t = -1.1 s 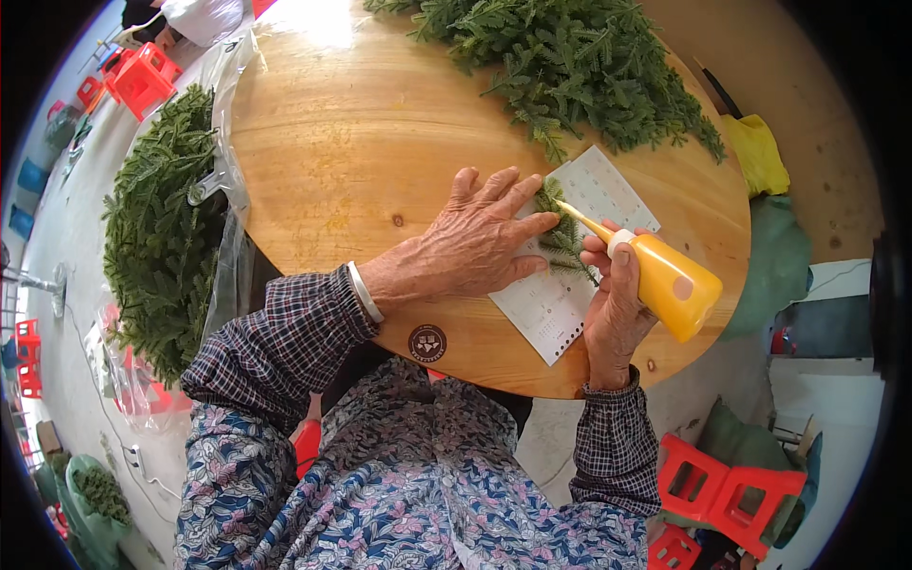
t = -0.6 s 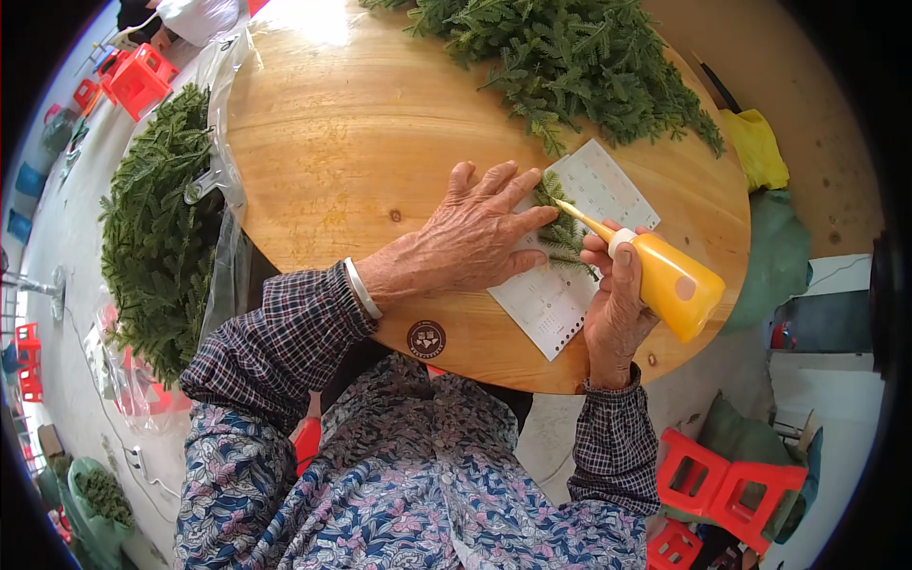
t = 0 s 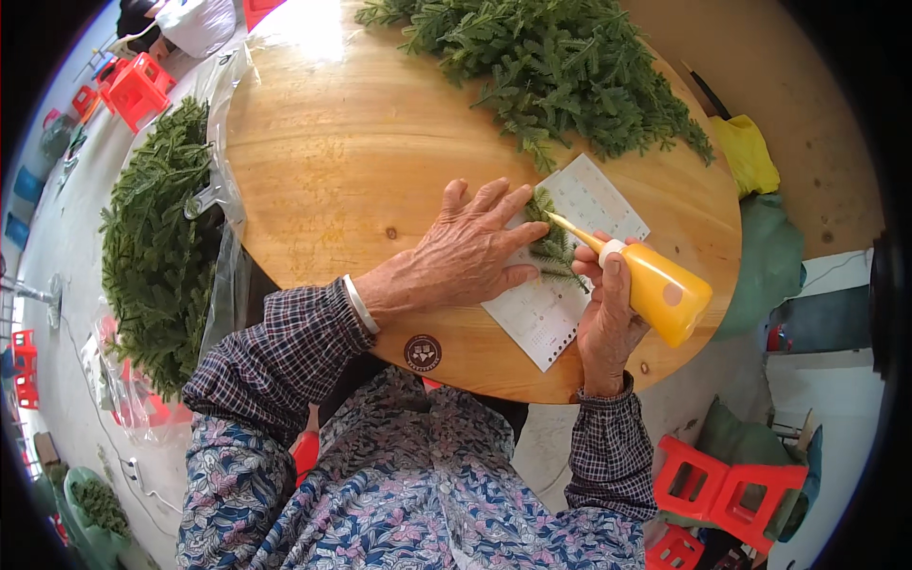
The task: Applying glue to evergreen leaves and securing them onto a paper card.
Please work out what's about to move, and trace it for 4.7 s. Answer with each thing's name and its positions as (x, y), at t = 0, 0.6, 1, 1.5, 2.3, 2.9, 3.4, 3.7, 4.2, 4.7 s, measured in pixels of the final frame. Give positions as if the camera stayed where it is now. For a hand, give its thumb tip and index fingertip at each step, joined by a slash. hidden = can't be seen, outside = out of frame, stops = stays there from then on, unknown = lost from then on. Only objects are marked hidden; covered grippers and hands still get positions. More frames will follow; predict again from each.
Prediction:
yellow squeeze glue bottle: (657, 286) (658, 293) (654, 292) (654, 301) (653, 323) (651, 333) (653, 354) (655, 364) (646, 369) (646, 370)
left hand: (529, 268)/(538, 225) (525, 269)/(535, 227) (522, 265)/(526, 218) (522, 267)/(524, 216) (521, 269)/(522, 221) (528, 270)/(528, 223) (521, 271)/(523, 225) (518, 271)/(520, 223) (526, 261)/(517, 220) (525, 259)/(510, 224)
right hand: (615, 256)/(625, 233) (617, 265)/(627, 242) (612, 263)/(624, 240) (609, 272)/(622, 248) (603, 290)/(624, 270) (601, 295)/(629, 275) (603, 315)/(633, 294) (597, 326)/(636, 303) (593, 334)/(631, 312) (593, 337)/(631, 315)

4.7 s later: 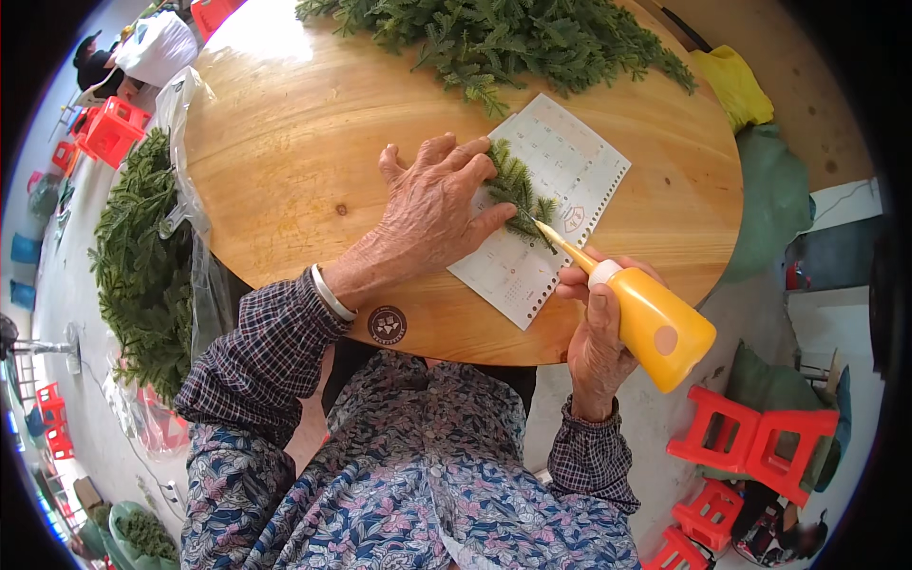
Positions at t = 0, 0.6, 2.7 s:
yellow squeeze glue bottle: (651, 319) (660, 331) (658, 366)
right hand: (586, 289)/(626, 260) (598, 296)/(634, 270) (612, 336)/(644, 306)

